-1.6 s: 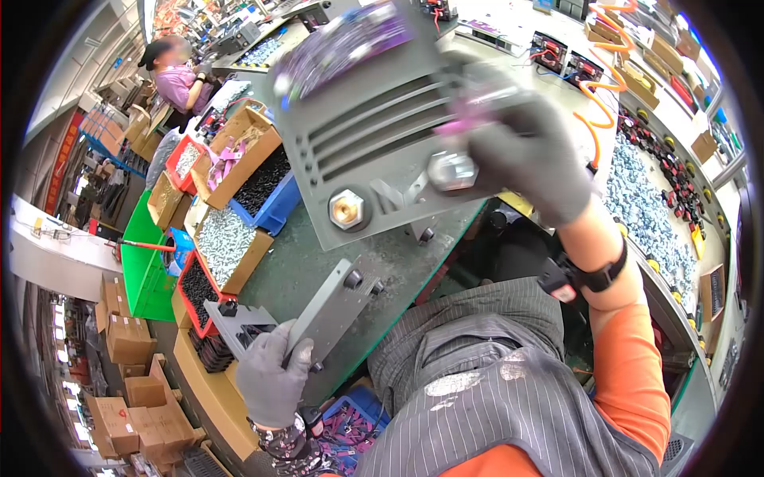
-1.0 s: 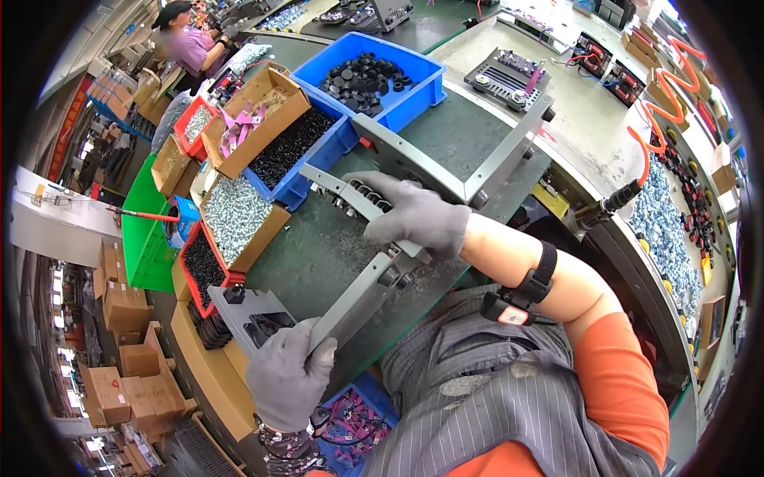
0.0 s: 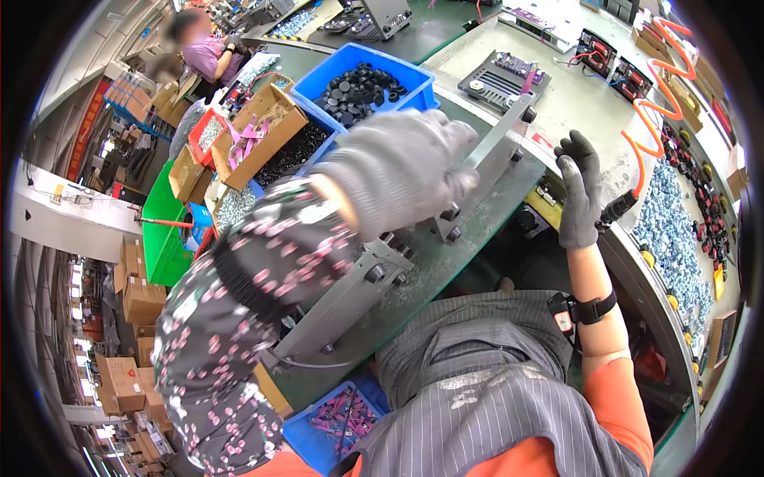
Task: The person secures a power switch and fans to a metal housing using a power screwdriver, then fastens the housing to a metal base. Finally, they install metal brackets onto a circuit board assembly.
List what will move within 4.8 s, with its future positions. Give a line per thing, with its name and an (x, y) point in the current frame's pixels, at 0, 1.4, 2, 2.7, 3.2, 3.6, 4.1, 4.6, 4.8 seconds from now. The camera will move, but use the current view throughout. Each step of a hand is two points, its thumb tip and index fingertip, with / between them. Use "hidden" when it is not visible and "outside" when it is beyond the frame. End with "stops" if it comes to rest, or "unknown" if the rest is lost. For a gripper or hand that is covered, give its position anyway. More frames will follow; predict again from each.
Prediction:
gray L-shaped metal housing with fan: (483, 167) (430, 200) (432, 207) (431, 212) (402, 223) stops
vented front panel with purple circuit board: (505, 83) (510, 75) (473, 96) (448, 119) stops
power screwdriver with orange coiled hose: (614, 211) (614, 211) (614, 211) (614, 211) (614, 211) (614, 211) (614, 211) (605, 220) (601, 224)
left hand: (462, 181)/(458, 135) (418, 240)/(425, 175) (422, 237)/(418, 191) (387, 214)/(382, 156) (212, 278)/(207, 270) (226, 266)/(222, 262) (203, 267)/(208, 260) (201, 270)/(203, 268) (192, 281)/(185, 275)
right hand: (567, 161)/(570, 135) (521, 77)/(520, 61) (490, 117)/(464, 75) (496, 116)/(473, 102) (535, 153)/(519, 139) (557, 213)/(542, 205) (635, 250)/(629, 245) (567, 184)/(562, 184) (566, 217)/(561, 218)

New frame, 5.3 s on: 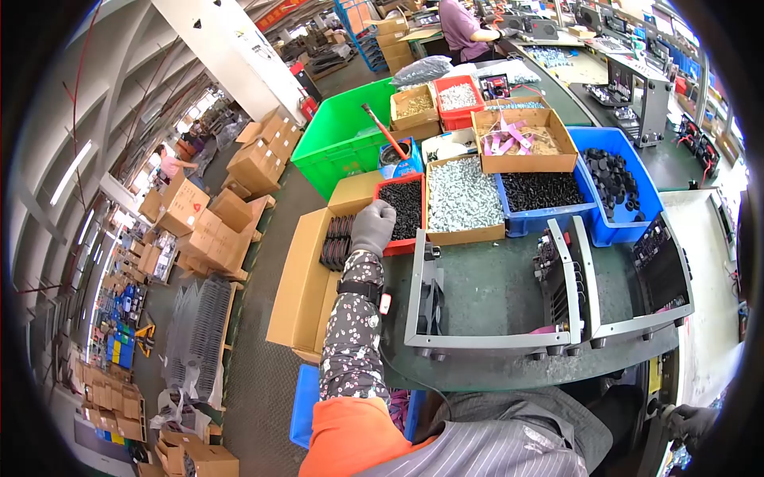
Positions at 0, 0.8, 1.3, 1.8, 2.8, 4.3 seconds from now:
power screwdriver with orange coiled hose: (668, 415) (611, 418) (639, 414) (647, 460) (686, 417) (642, 448)
left hand: (388, 205)/(390, 209) (445, 264)/(458, 239) (626, 349)/(628, 357) (657, 372)/(658, 382) (695, 356)/(691, 349) (627, 375)/(635, 370)
right hand: (672, 431)/(668, 420) (596, 403)/(594, 362) (627, 451)/(625, 412) outside/(629, 451) (666, 439)/(672, 411) (616, 475)/(631, 436)

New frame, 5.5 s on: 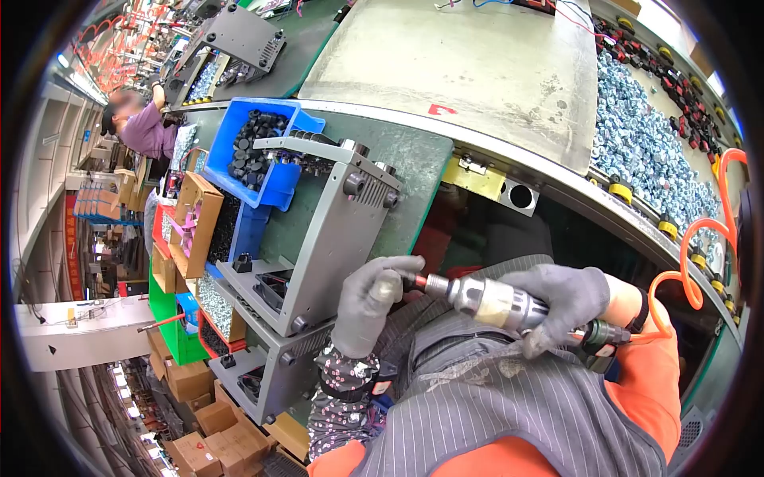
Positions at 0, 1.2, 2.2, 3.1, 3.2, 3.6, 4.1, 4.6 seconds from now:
power screwdriver with orange coiled hose: (507, 308) (479, 220) (495, 286) (481, 314) (483, 311) (499, 234) (486, 225) (479, 221)
left hand: (398, 270)/(416, 266) (350, 225)/(320, 229) (381, 268)/(401, 254) (361, 268)/(384, 259) (369, 268)/(390, 262) (329, 263)/(292, 236) (337, 263)/(331, 256) (336, 266)/(332, 254)
right hand: (525, 357)/(492, 306) (480, 260)/(469, 218) (502, 334)/(480, 275) (490, 362)/(463, 304) (496, 360)/(470, 306) (498, 267)/(489, 226) (489, 255)/(474, 217) (481, 250)/(472, 210)

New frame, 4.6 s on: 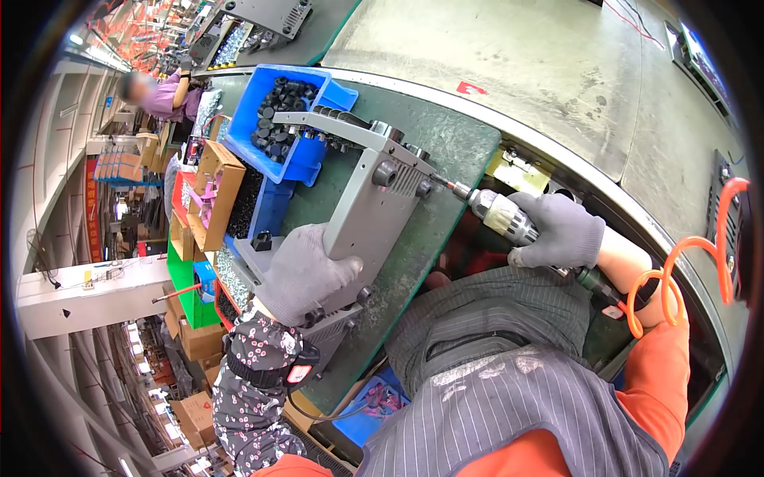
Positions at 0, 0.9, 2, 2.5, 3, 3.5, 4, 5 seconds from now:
gray L-shaped metal housing with fan: (325, 340) (325, 340) (325, 340) (320, 333) (327, 328) (302, 357) stops
gray L-shaped metal housing with fan: (356, 229) (327, 270) stops
power screwdriver with orange coiled hose: (517, 227) (481, 362) (407, 390) (394, 389) (395, 389) (423, 387) (433, 384) (436, 385)
left hand: (360, 262)/(356, 246) (358, 315)/(379, 311) (348, 372)/(366, 361) (272, 354)/(274, 366) (282, 350)/(282, 364) (363, 368)/(375, 354) (344, 343)/(358, 333) (326, 340)/(347, 336)
right hand: (516, 260)/(511, 211) (480, 406)/(468, 350) (405, 432)/(404, 380) (390, 430)/(393, 386) (389, 425)/(389, 377) (426, 430)/(419, 381) (434, 426)/(428, 376) (441, 423)/(420, 373)

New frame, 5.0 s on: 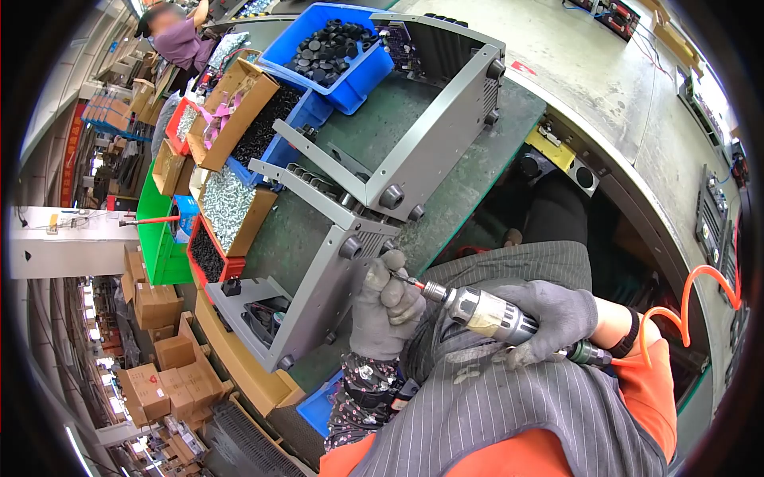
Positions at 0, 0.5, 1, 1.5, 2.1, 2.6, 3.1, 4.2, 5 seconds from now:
power screwdriver with orange coiled hose: (501, 320) (492, 299) (477, 296) (485, 296) (499, 314) (494, 324) (495, 322) (479, 285) (473, 285)
left hand: (366, 263)/(397, 259) (391, 331)/(372, 296) (340, 295)/(335, 273) (337, 318)/(324, 291) (390, 280)/(409, 265) (376, 275)/(395, 263) (379, 274)/(399, 273) (334, 304)/(328, 286) (328, 308)/(327, 288)
right hand: (509, 367)/(477, 310) (496, 346)/(477, 293) (476, 332)/(461, 289) (484, 341)/(470, 289) (510, 359)/(484, 308) (504, 365)/(473, 314) (503, 362)/(474, 315) (475, 318)/(462, 277) (467, 314)/(463, 279)

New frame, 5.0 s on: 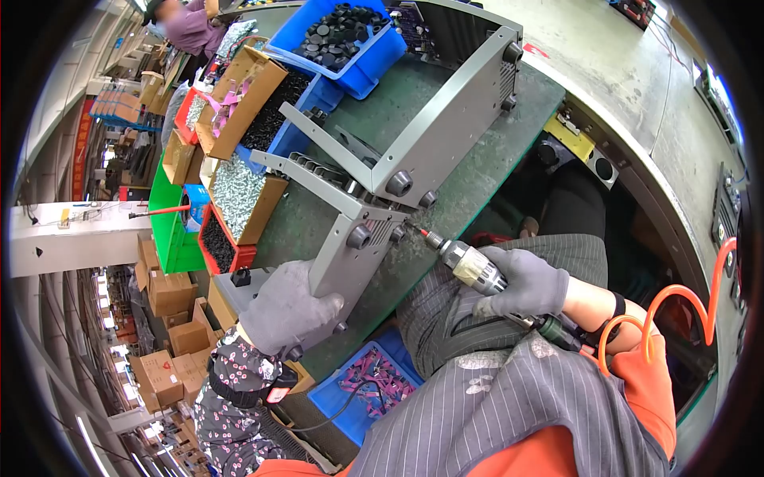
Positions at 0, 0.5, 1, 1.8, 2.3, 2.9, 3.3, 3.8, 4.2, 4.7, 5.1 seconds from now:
gray L-shaped metal housing with fan: (325, 280) (324, 292) (324, 292) (324, 292) (324, 292) (308, 264) (285, 91) (332, 21) hidden hidden hidden
gray L-shaped metal housing with fan: (439, 129) (439, 129) (439, 129) (439, 129) (439, 129) (473, 118) outside hidden outside hidden hidden
vented front panel with purple circuit board: (316, 185) (316, 185) (316, 185) (316, 185) (316, 185) (334, 150) (380, 134) (424, 126) outside hidden hidden
vented front panel with purple circuit board: (454, 29) (454, 29) (454, 29) (454, 29) (454, 29) (516, 15) (593, 96) (630, 27) (617, 75) (627, 63) (627, 63)
power screwdriver with orange coiled hose: (487, 277) (503, 280) (595, 250) (668, 203) (645, 190) (637, 152) stops
left hand: (337, 299)/(337, 278) (169, 241)/(198, 243) (200, 258)/(195, 242) (216, 278)/(222, 254) (233, 251)/(242, 231) (204, 261)/(208, 243) (172, 172)/(208, 152) (183, 144)/(224, 108) outside outside/(531, 4) (625, 132)/(636, 129)
right hand: (480, 307)/(477, 270) (498, 315)/(490, 271) (582, 275)/(583, 243) (647, 210)/(659, 207) (615, 190)/(633, 193) (548, 88)/(530, 56) (626, 76)/(607, 60) (665, 61)/(664, 36) (660, 67)/(664, 59) unknown

